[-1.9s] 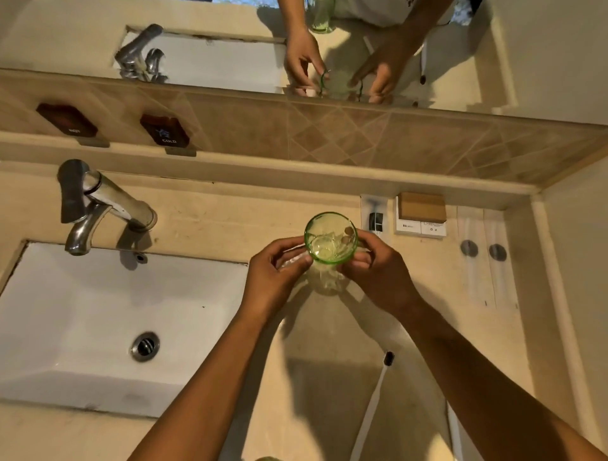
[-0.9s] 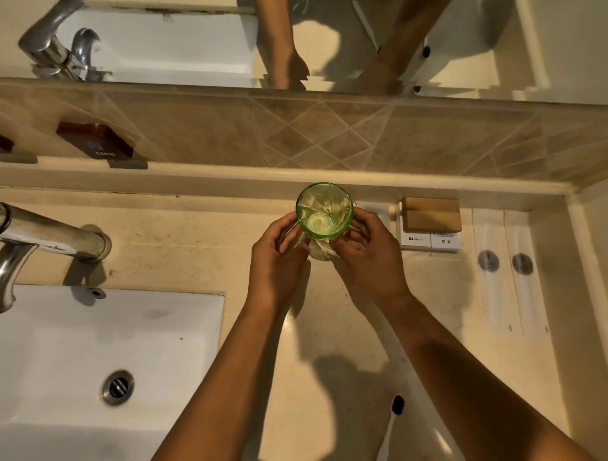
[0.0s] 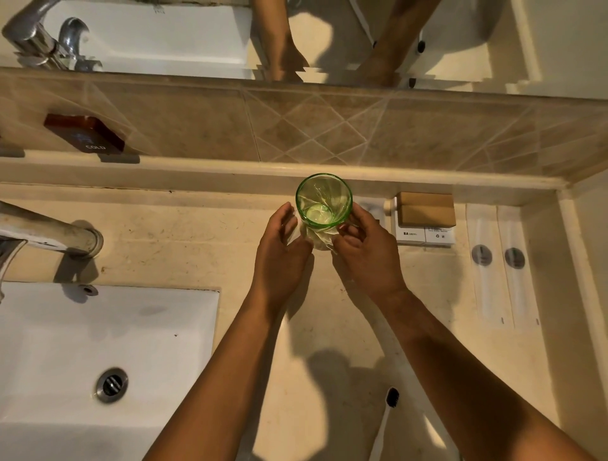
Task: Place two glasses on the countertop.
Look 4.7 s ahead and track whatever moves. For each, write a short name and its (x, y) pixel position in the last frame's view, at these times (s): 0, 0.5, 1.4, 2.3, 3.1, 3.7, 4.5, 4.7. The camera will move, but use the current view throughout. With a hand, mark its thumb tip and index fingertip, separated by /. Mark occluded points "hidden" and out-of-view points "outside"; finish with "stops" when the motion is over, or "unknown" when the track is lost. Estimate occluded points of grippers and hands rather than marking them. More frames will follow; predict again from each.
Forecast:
green glass tumbler: hidden outside outside (198, 439) (237, 214) (245, 203) stops
left hand: (307, 242)/(291, 206) (225, 365)/(237, 359) outside outside/(160, 434) (223, 247)/(214, 208) (228, 233)/(221, 196) (222, 249)/(215, 209) (224, 294)/(230, 259)
right hand: (337, 238)/(347, 206) (331, 378)/(318, 368) outside outside/(247, 416) (245, 246)/(263, 214) (249, 234)/(271, 207) (255, 255)/(271, 223) (275, 306)/(278, 282)

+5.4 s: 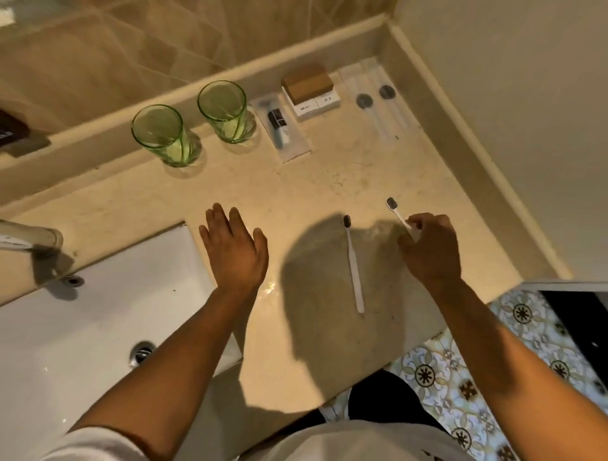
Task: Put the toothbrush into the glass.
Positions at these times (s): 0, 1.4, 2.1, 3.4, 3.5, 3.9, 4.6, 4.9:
white toothbrush with black bristles: (409, 227) (248, 53) (231, 73) stops
white toothbrush with black bristles: (353, 264) (353, 264) (353, 264) (353, 264) (353, 264) (353, 264) (363, 300) (333, 242)
left hand: (255, 234)/(233, 217) (251, 227)/(222, 212) stops
right hand: (403, 236)/(411, 227) (250, 47)/(252, 56) (230, 64)/(233, 73) (241, 77)/(247, 91) (257, 96)/(260, 109) (342, 210)/(342, 214) (348, 284)/(374, 295) (319, 231)/(331, 236)

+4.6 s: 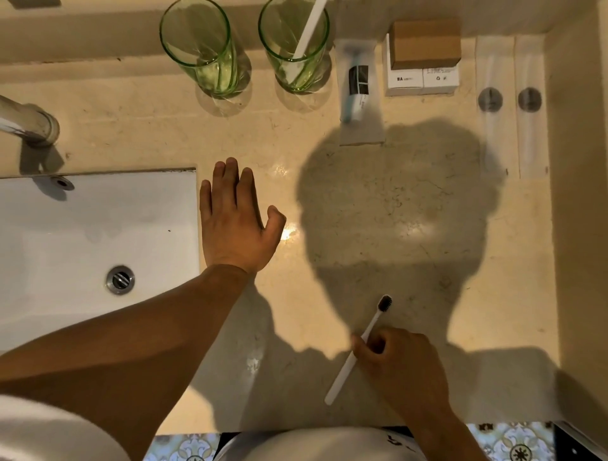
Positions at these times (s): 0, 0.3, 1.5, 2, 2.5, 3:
white toothbrush with black bristles: (357, 351) (350, 266) outside outside outside outside
right hand: (349, 329)/(372, 360) (344, 254)/(355, 269) outside outside/(211, 29) outside/(214, 18) outside/(218, 28)

